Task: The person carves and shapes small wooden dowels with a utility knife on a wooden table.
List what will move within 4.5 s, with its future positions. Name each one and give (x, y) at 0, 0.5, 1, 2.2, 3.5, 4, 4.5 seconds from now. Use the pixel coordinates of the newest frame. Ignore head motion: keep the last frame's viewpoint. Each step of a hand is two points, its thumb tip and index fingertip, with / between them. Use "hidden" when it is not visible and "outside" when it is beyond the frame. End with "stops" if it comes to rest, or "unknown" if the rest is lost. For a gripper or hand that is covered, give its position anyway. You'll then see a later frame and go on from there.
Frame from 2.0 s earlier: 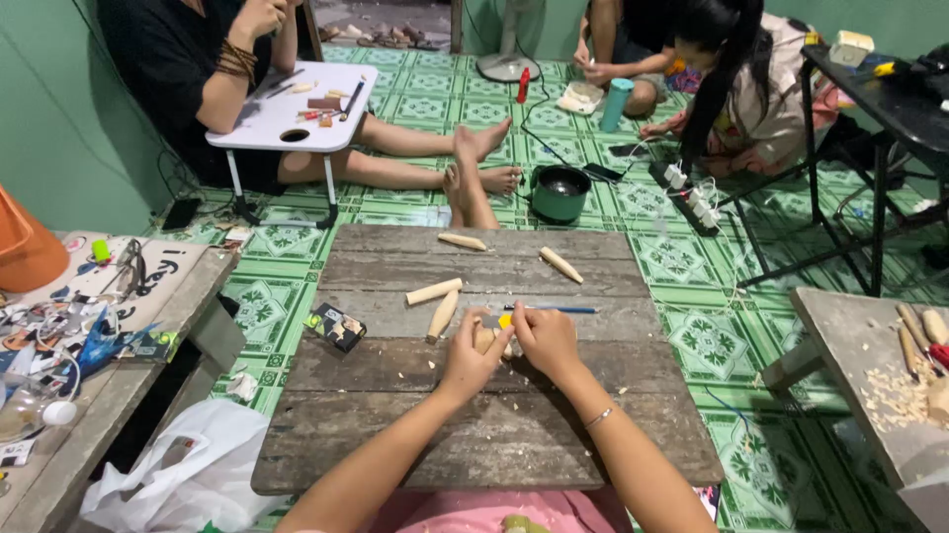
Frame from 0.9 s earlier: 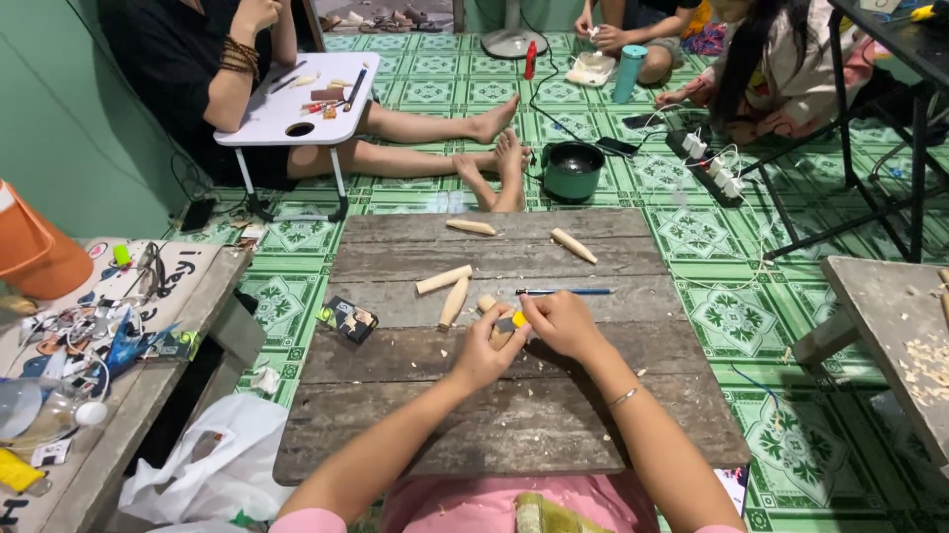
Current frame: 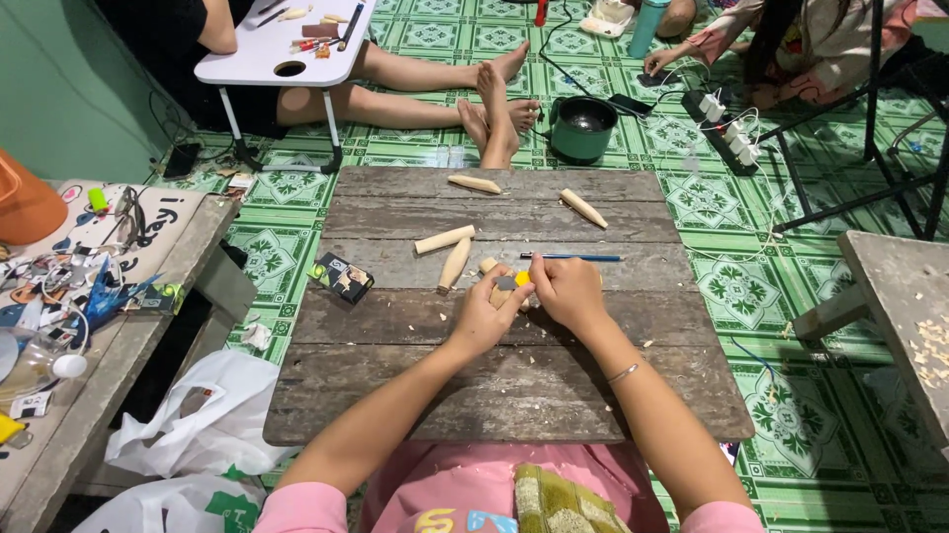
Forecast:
yellow utility knife: (523, 277) (520, 272) (525, 279) (528, 287) (522, 270) (553, 252) (528, 275)
partly carved wooden dowel: (498, 293) (497, 291) (501, 295) (503, 302) (496, 291) (505, 275) (504, 288)
left hand: (527, 291)/(515, 290) (522, 285)/(511, 287) (530, 290)/(516, 294) (537, 299)/(520, 296) (526, 284)/(506, 293) (515, 274)/(517, 259) (523, 295)/(524, 273)
right hand: (532, 257)/(545, 290) (534, 257)/(537, 290) (531, 259)/(550, 291) (530, 269)/(554, 295) (539, 252)/(546, 290) (568, 234)/(568, 277) (536, 254)/(554, 287)

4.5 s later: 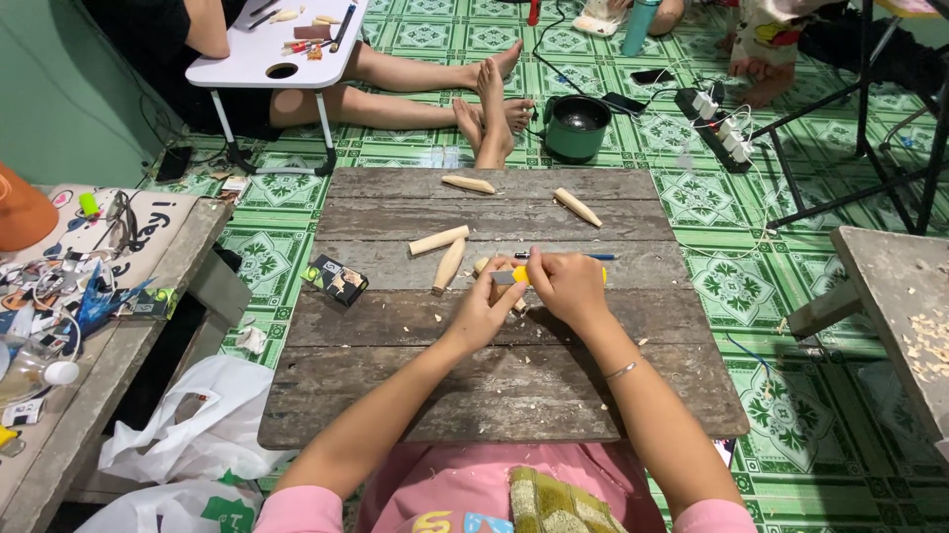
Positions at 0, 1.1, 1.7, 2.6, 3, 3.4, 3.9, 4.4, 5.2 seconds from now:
yellow utility knife: (522, 274) (520, 266) (520, 262) (550, 253) (522, 286) stops
left hand: (518, 294)/(518, 272) (518, 279)/(511, 266) (516, 279)/(508, 268) (472, 261)/(518, 283) (471, 264)/(507, 278) (531, 301)/(505, 271) (533, 298)/(508, 296) (536, 299)/(513, 302) (530, 297)/(507, 304)
right hand: (530, 253)/(549, 285) (535, 251)/(544, 286) (533, 247)/(542, 284) (559, 233)/(563, 274) (524, 263)/(544, 292) stops

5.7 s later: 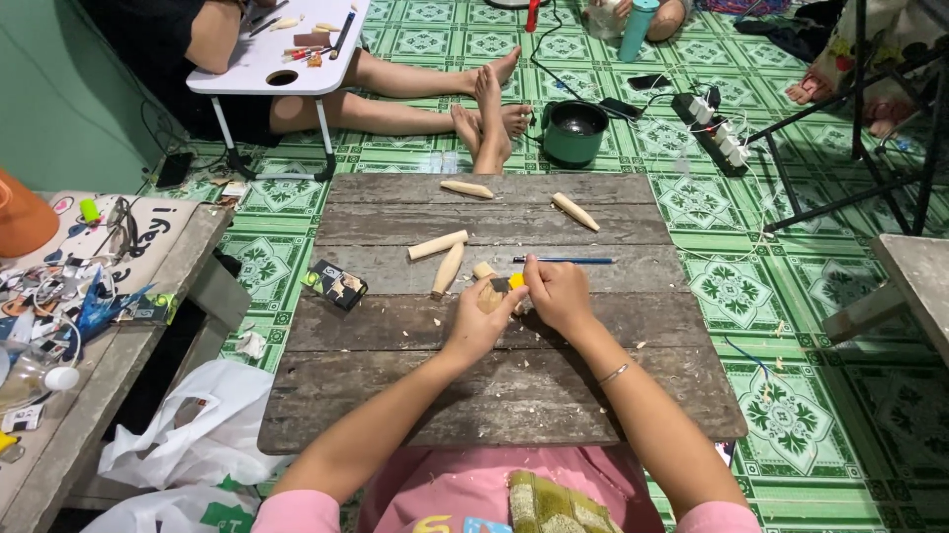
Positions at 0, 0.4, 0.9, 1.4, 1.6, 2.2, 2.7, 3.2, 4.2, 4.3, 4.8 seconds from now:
left hand: (524, 296)/(507, 311) (519, 286)/(503, 303) (530, 298)/(517, 295) (516, 295)/(505, 272) (521, 292)/(505, 272) (521, 292)/(507, 268) (523, 295)/(511, 273) stops
right hand: (527, 259)/(540, 294) (531, 259)/(537, 297) (519, 269)/(542, 297) (533, 253)/(548, 287) (537, 252)/(551, 285) (529, 256)/(533, 275) (528, 260)/(533, 287) (528, 262)/(547, 294) (526, 261)/(538, 296) stops

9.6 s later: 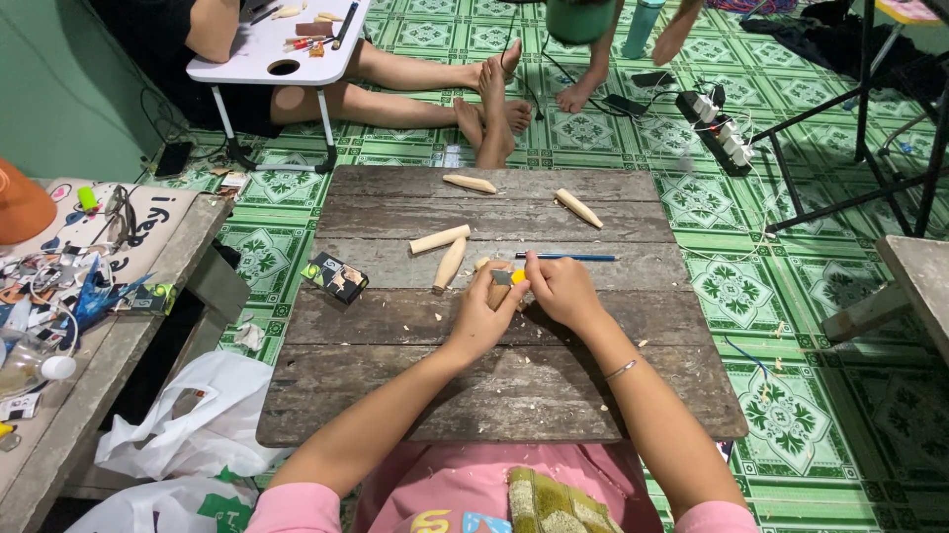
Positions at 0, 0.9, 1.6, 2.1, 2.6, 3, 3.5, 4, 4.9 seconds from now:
yellow utility knife: (520, 275) (521, 274) (516, 266) (632, 291) (847, 337) (599, 241) (519, 281) stops
left hand: (524, 285)/(511, 273) (526, 287)/(508, 277) (516, 279)/(506, 281) (527, 277)/(513, 271) (525, 281)/(518, 288) (501, 273)/(503, 262) (531, 291)/(516, 271) stops

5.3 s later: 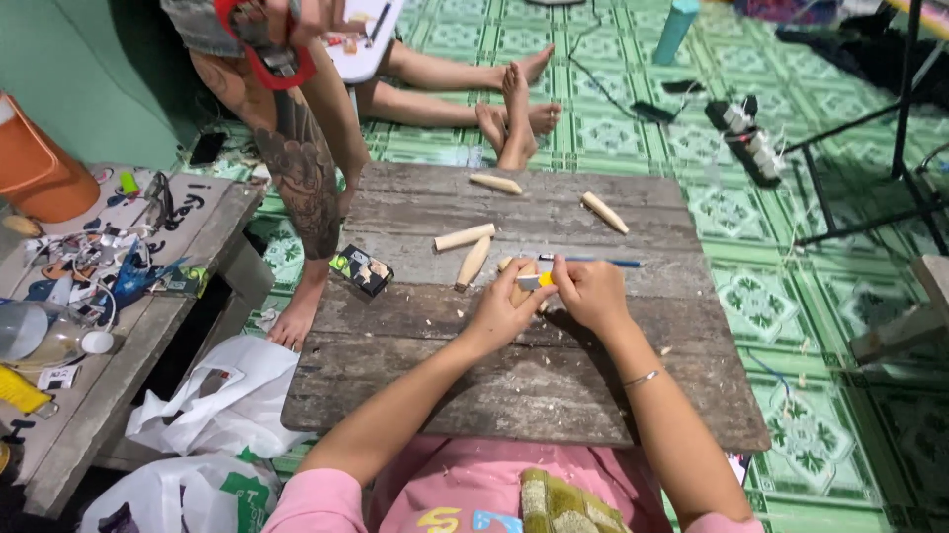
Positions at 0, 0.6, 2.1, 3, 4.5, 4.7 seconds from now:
yellow utility knife: (547, 278) (547, 278) (547, 277) (551, 286) (571, 269) (581, 265)
right hand: (553, 258)/(571, 292) (553, 259)/(573, 292) (558, 258)/(567, 293) (569, 266)/(564, 298) (592, 254)/(579, 283) (601, 247)/(589, 277)

